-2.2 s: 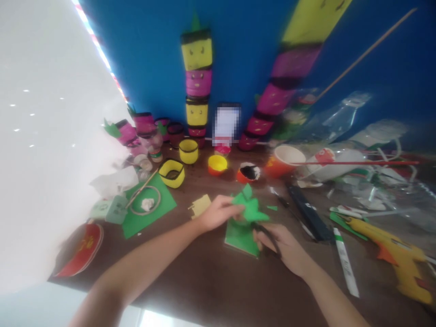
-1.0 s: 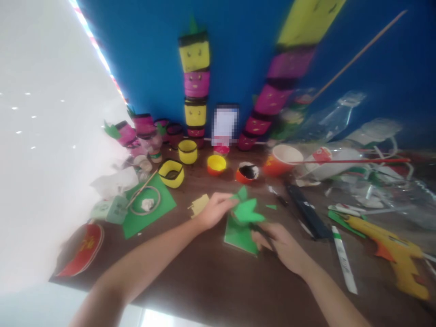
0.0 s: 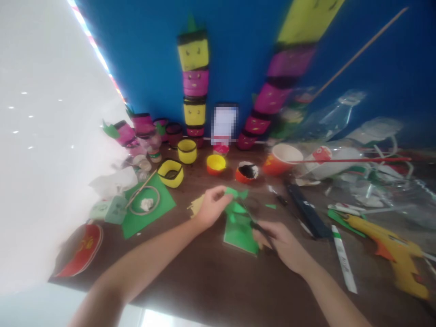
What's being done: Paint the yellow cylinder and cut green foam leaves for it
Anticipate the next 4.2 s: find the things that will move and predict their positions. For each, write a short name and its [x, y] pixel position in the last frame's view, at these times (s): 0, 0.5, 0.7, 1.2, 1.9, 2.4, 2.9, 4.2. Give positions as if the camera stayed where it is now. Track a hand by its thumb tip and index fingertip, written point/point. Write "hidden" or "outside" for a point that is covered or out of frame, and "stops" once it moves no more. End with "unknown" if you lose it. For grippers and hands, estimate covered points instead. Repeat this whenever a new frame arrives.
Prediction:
right hand: [249, 231]/[261, 245] [249, 232]/[259, 244] [249, 233]/[259, 244] [251, 233]/[265, 245] [252, 234]/[261, 246] [252, 233]/[258, 244] [251, 231]/[264, 244] [251, 232]/[269, 242]

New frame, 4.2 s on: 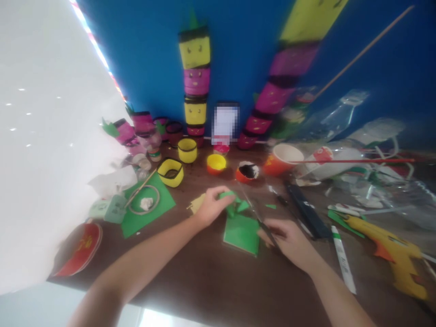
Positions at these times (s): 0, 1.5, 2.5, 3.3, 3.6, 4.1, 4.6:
black-handled scissors: [260, 223] [257, 224] [260, 203] [265, 204] [261, 201] stops
green foam leaf cutout: [228, 195] [228, 196] [243, 195] [266, 209] [245, 213] [223, 208] [223, 208]
notched green foam offcut: [231, 211] [231, 211] [231, 211] [231, 195] [214, 187] [211, 192] [211, 192]
left hand: [237, 195]/[233, 203] [238, 195]/[234, 203] [237, 194]/[237, 184] [223, 212]/[238, 206] [212, 207]/[225, 202] [224, 233]/[243, 235] [225, 231]/[244, 233]
right hand: [251, 232]/[269, 242] [249, 231]/[263, 244] [265, 215]/[264, 212] [274, 210]/[269, 206] [256, 221]/[253, 214] [276, 232]/[261, 213] [319, 251]/[305, 238]

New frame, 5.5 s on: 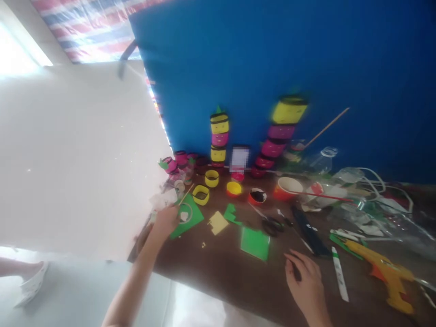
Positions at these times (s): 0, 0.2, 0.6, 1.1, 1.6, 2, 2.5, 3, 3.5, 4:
thin white tape roll: [183, 213] [183, 213] [183, 211] [186, 208] [257, 225] [258, 226] [251, 228] [253, 227] [252, 223] [252, 220]
left hand: [178, 214]/[179, 211] [178, 222]/[182, 217] [180, 218]/[183, 210] [179, 211]/[185, 207] [244, 226]/[251, 219] [242, 227]/[243, 225] [240, 228]/[244, 227] [239, 232]/[247, 228] stops
right hand: [288, 261]/[284, 255] [287, 262]/[283, 257] [286, 263]/[281, 257] [286, 264]/[281, 258] [268, 228]/[265, 220] [268, 228]/[266, 223] [264, 236]/[259, 227] [262, 237]/[260, 233] [265, 237]/[257, 230] [279, 232]/[269, 226]

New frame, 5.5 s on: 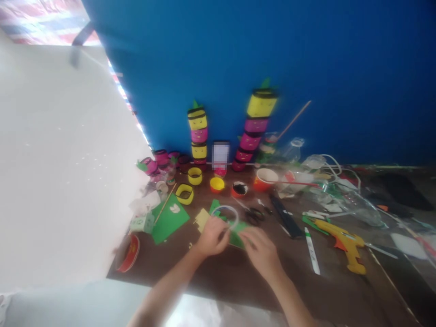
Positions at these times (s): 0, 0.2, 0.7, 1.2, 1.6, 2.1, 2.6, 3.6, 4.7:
small green foam square: [238, 236] [238, 236] [238, 236] [238, 236] [239, 235] [245, 242] stops
thin white tape roll: [224, 218] [223, 219] [226, 221] [212, 212] [172, 233] stops
short white tape strip: hidden hidden hidden [251, 217] [253, 209] [231, 201] [234, 214] [232, 217] [231, 217]
left hand: [228, 232]/[230, 231] [228, 232]/[230, 231] [230, 227]/[229, 233] [211, 225]/[213, 226] [175, 246]/[181, 242] [235, 224]/[233, 215] [227, 217]/[228, 214] stops
right hand: [244, 235]/[238, 235] [243, 236]/[236, 235] [240, 235]/[231, 231] [250, 234]/[254, 220] [245, 227]/[251, 211] [236, 217]/[233, 202] [237, 214]/[237, 216] stops

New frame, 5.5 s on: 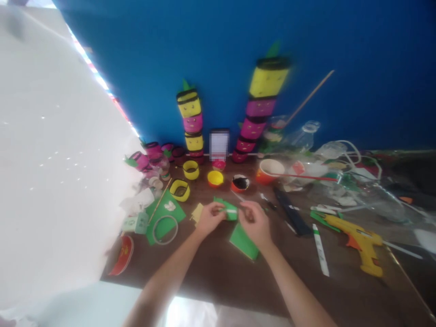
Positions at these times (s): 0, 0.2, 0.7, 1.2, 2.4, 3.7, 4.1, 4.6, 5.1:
left hand: [228, 213]/[225, 208] [230, 214]/[227, 208] [231, 216]/[227, 208] [232, 216]/[228, 208] [228, 214]/[228, 211] [203, 222]/[211, 217] [171, 196]/[174, 187] [195, 176]/[191, 165] [193, 180]/[183, 161]
right hand: [239, 211]/[238, 207] [234, 215]/[232, 214] [234, 215]/[230, 213] [235, 215]/[230, 215] [258, 203]/[254, 201] [243, 209]/[246, 209] [239, 210]/[243, 208] [240, 210]/[241, 208] [238, 210]/[239, 208]

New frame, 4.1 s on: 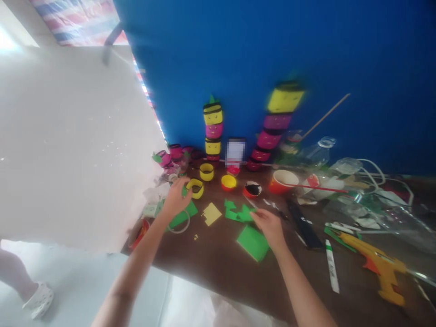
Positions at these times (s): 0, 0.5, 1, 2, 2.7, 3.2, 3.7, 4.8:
green foam leaf cutout: [246, 213] [245, 214] [244, 215] [244, 215] [245, 214] [256, 207] [247, 210] [240, 211]
yellow cylinder with black rim: [206, 172] [206, 172] [206, 172] [207, 172] [207, 172] [225, 187] [240, 233] [239, 232]
left hand: [189, 189]/[192, 182] [211, 177]/[209, 167] [209, 180]/[201, 162] [211, 177]/[202, 153] [210, 178]/[202, 153] [225, 197]/[220, 162] [235, 247]/[242, 193] [234, 247]/[241, 197]
right hand: [249, 212]/[253, 212] [250, 213]/[252, 212] [248, 213]/[249, 213] [250, 214]/[249, 214] [249, 213]/[249, 213] [262, 209]/[261, 207] [255, 213]/[253, 211] [249, 217]/[245, 214]

